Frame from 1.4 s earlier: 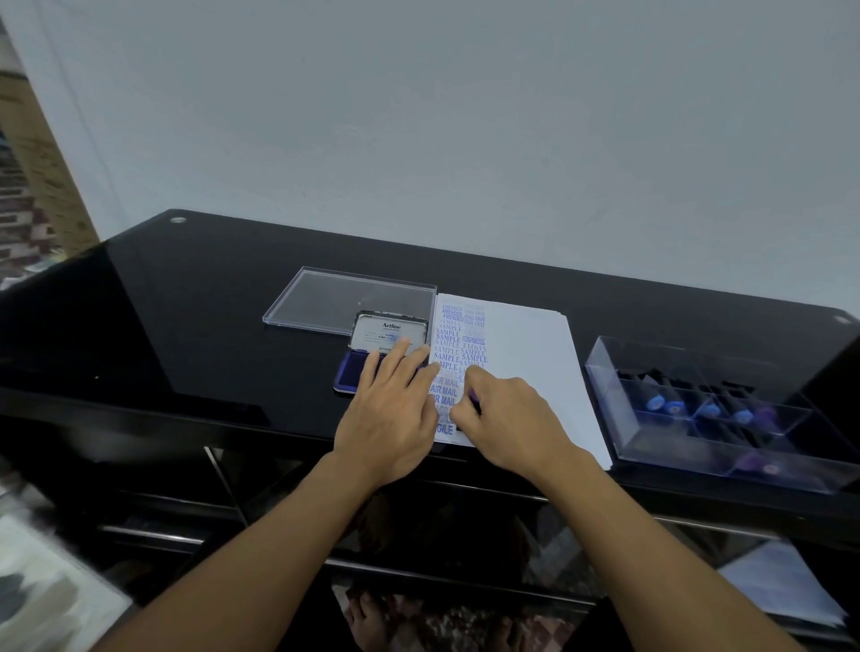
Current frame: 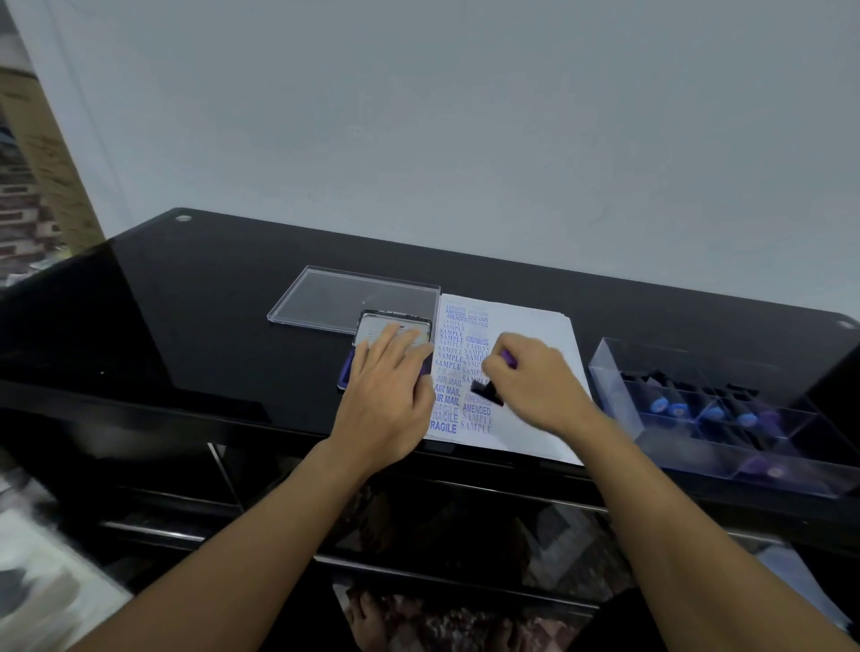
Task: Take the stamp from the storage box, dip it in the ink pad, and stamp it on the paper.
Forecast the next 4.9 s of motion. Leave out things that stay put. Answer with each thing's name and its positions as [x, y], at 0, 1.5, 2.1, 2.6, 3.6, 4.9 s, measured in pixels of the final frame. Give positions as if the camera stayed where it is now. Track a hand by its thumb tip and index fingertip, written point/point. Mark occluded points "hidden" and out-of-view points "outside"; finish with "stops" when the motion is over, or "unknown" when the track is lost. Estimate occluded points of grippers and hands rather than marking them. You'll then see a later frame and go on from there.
purple-handled rubber stamp: [496, 379] [379, 332] [360, 336] hidden hidden hidden
left hand: [420, 377]/[428, 351] [318, 352]/[320, 331] [321, 356]/[324, 337] stops
right hand: [491, 359]/[502, 375] [374, 323]/[386, 328] [348, 344]/[363, 344] [348, 344]/[362, 342] [351, 343]/[362, 343] [356, 348]/[368, 348]

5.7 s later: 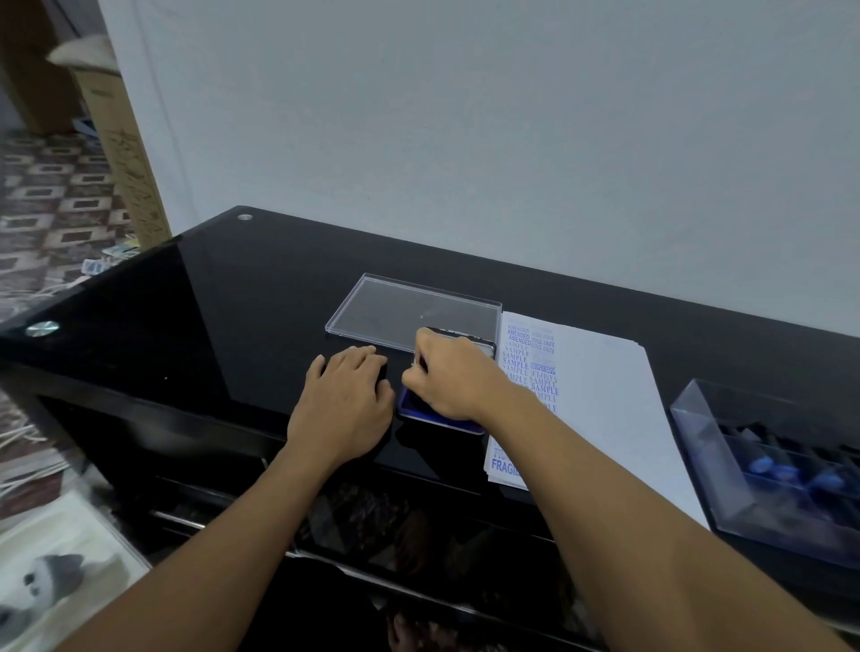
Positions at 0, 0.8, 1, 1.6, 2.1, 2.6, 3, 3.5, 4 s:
purple-handled rubber stamp: hidden hidden hidden hidden hidden [475, 324] [603, 293] [600, 312] [573, 322]
left hand: [383, 377]/[383, 354] [383, 378]/[383, 355] [382, 378]/[383, 355] [383, 378]/[383, 355] [381, 377]/[384, 355] [399, 309]/[405, 282] [512, 261]/[511, 242] [536, 293]/[533, 308] [531, 309]/[527, 327]
right hand: [411, 365]/[424, 362] [417, 370]/[428, 369] [417, 368]/[429, 368] [412, 366]/[425, 363] [414, 367]/[427, 364] [468, 315]/[482, 331] [600, 269]/[608, 281] [590, 296]/[606, 308] [568, 309]/[579, 316]

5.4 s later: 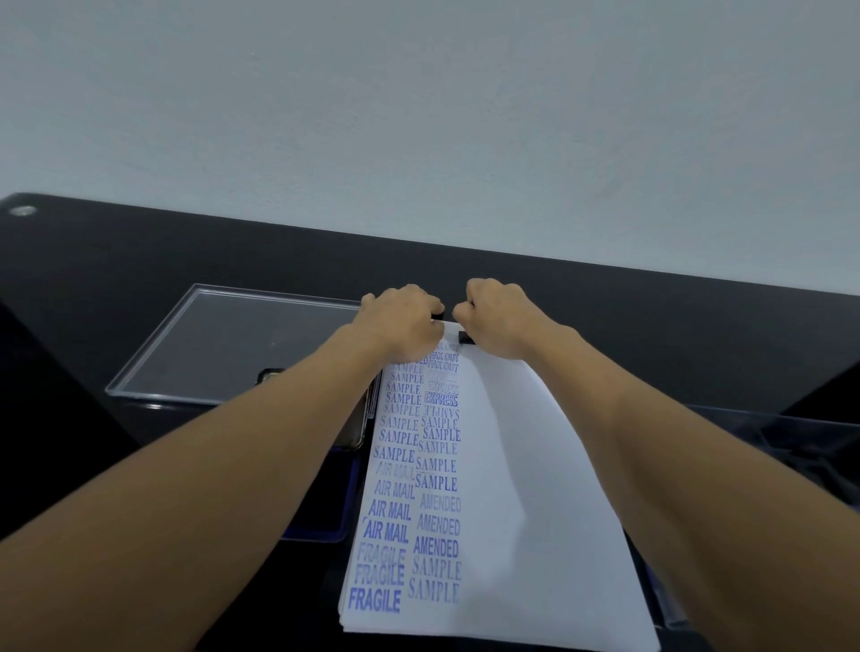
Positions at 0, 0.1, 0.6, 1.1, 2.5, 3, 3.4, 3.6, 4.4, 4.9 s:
purple-handled rubber stamp: [468, 336] [467, 337] [467, 336] [465, 336] [465, 336] [515, 282] [574, 299] [613, 324] outside [740, 615]
left hand: [433, 317]/[436, 327] [433, 318]/[438, 323] [435, 317]/[441, 319] [433, 319]/[438, 324] [430, 321]/[441, 298] [429, 292]/[430, 261] [432, 286]/[430, 249] [455, 300]/[447, 262] [679, 461]/[649, 404] [689, 502]/[657, 448]
right hand: [466, 307]/[479, 316] [467, 307]/[479, 316] [468, 304]/[479, 315] [469, 305]/[481, 316] [471, 308]/[480, 318] [516, 257]/[530, 271] [570, 272]/[579, 291] [606, 293]/[606, 315] outside/[833, 464] [722, 555]/[716, 547]

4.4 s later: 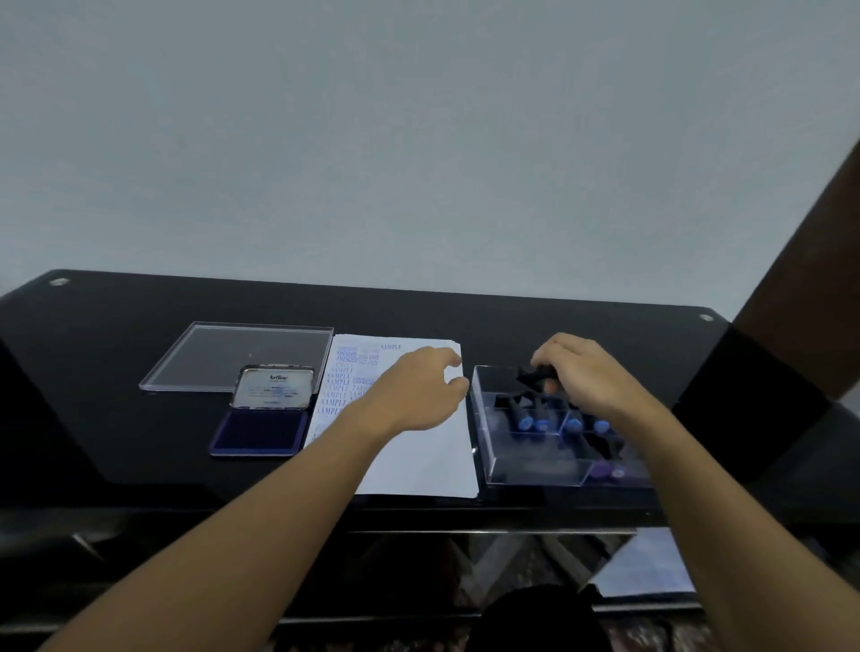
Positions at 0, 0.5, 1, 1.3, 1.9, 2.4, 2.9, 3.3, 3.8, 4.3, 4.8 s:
purple-handled rubber stamp: [537, 375] [507, 457] [504, 464] [504, 466] [503, 468] [503, 468] [503, 468] [503, 468] [503, 468] hidden hidden
blue-handled rubber stamp: [520, 415] [520, 415] [520, 415] [520, 415] [520, 415] [522, 411] [531, 393] [539, 377] [484, 360] [336, 379] [262, 392]
left hand: [461, 373]/[459, 354] [477, 399]/[474, 382] [477, 403]/[474, 386] [478, 404]/[476, 386] [504, 401]/[499, 375] [499, 406]/[496, 382] [498, 409]/[494, 384] [487, 388]/[484, 361] [398, 364]/[401, 336] [240, 380]/[246, 354] [195, 407]/[206, 380]
right hand: [542, 349]/[533, 367] [503, 431]/[504, 431] [495, 444]/[502, 442] [497, 441]/[498, 443] [538, 389]/[527, 396] [524, 395]/[514, 413] [520, 396]/[522, 425] [530, 376]/[529, 378] [479, 346]/[486, 362] [335, 361]/[343, 371] [262, 381]/[271, 389]

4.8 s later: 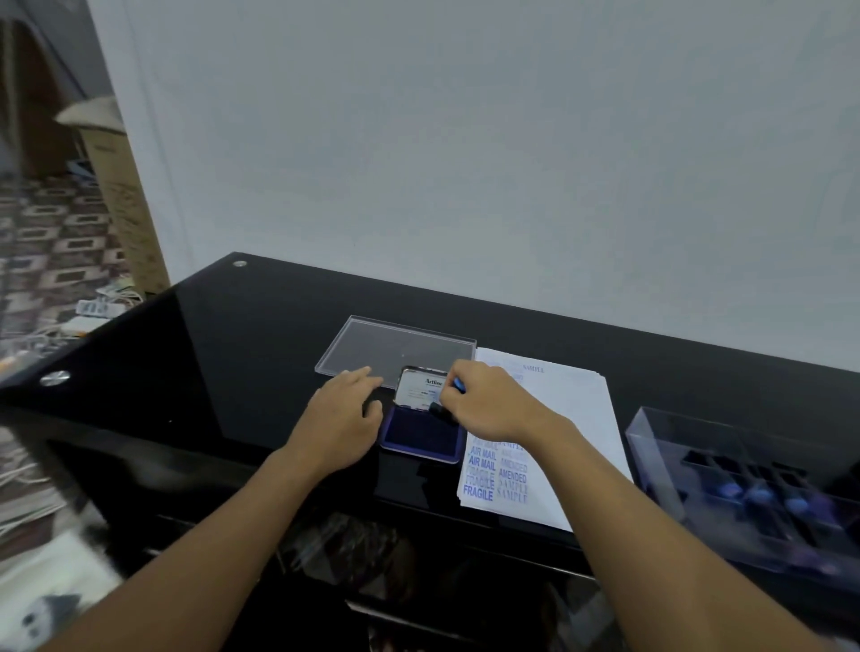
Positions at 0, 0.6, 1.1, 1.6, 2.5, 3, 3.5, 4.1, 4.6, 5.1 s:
blue-handled rubber stamp: [449, 398] [416, 406] hidden hidden hidden hidden hidden [547, 332] [543, 353] [537, 362]
left hand: [374, 399]/[379, 374] [368, 412]/[372, 386] [370, 412]/[372, 387] [370, 413]/[372, 386] [369, 413]/[371, 386] [369, 413]/[372, 386] [369, 399]/[375, 381] [487, 328]/[489, 313] [496, 342]/[494, 339] [498, 354]/[495, 357]
right hand: [449, 387]/[451, 396] [410, 404]/[417, 407] [408, 408]/[418, 408] [408, 406]/[417, 409] [409, 408]/[417, 409] [408, 410]/[416, 410] [407, 407]/[417, 409] [543, 323]/[543, 326] [542, 339]/[542, 346] [534, 350]/[538, 356]

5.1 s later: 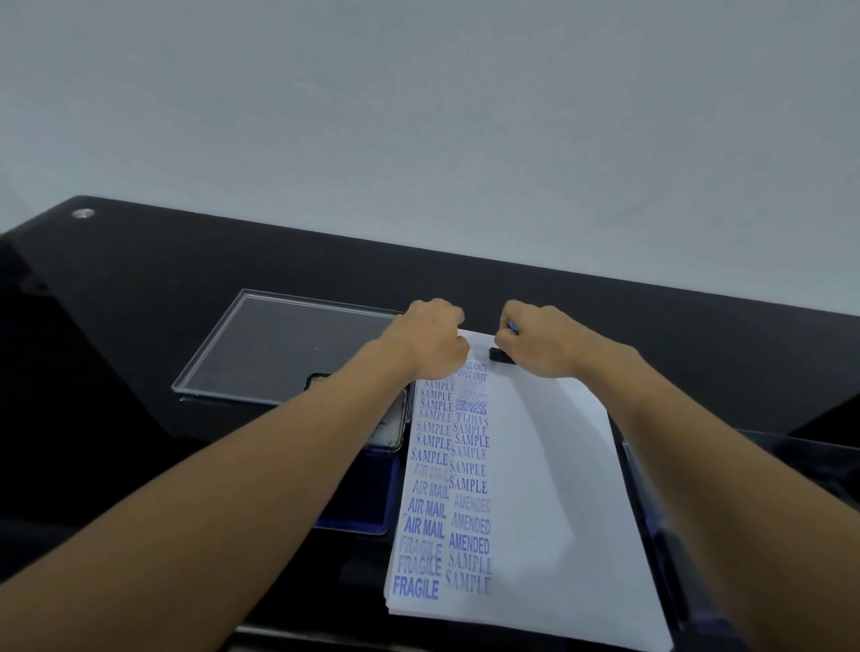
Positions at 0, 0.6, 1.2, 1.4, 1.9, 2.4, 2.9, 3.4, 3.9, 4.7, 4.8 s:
blue-handled rubber stamp: [505, 347] [494, 356] [495, 356] [494, 356] [494, 357] [493, 355] [528, 313] [539, 282] [459, 325] [328, 437] [319, 439]
left hand: [452, 338]/[448, 339] [451, 349]/[446, 351] [456, 348]/[451, 344] [455, 349]/[450, 345] [455, 349]/[453, 341] [454, 350]/[450, 349] [448, 313]/[447, 283] [411, 284]/[409, 246] [336, 331]/[337, 286] [256, 441]/[259, 391] [253, 449]/[259, 400]
right hand: [501, 331]/[506, 338] [498, 337]/[509, 343] [495, 336]/[508, 340] [497, 337]/[510, 341] [495, 337]/[507, 339] [497, 339]/[509, 339] [521, 305]/[525, 314] [530, 275]/[542, 277] [444, 322]/[451, 328] [321, 435]/[328, 434] [311, 439]/[318, 441]

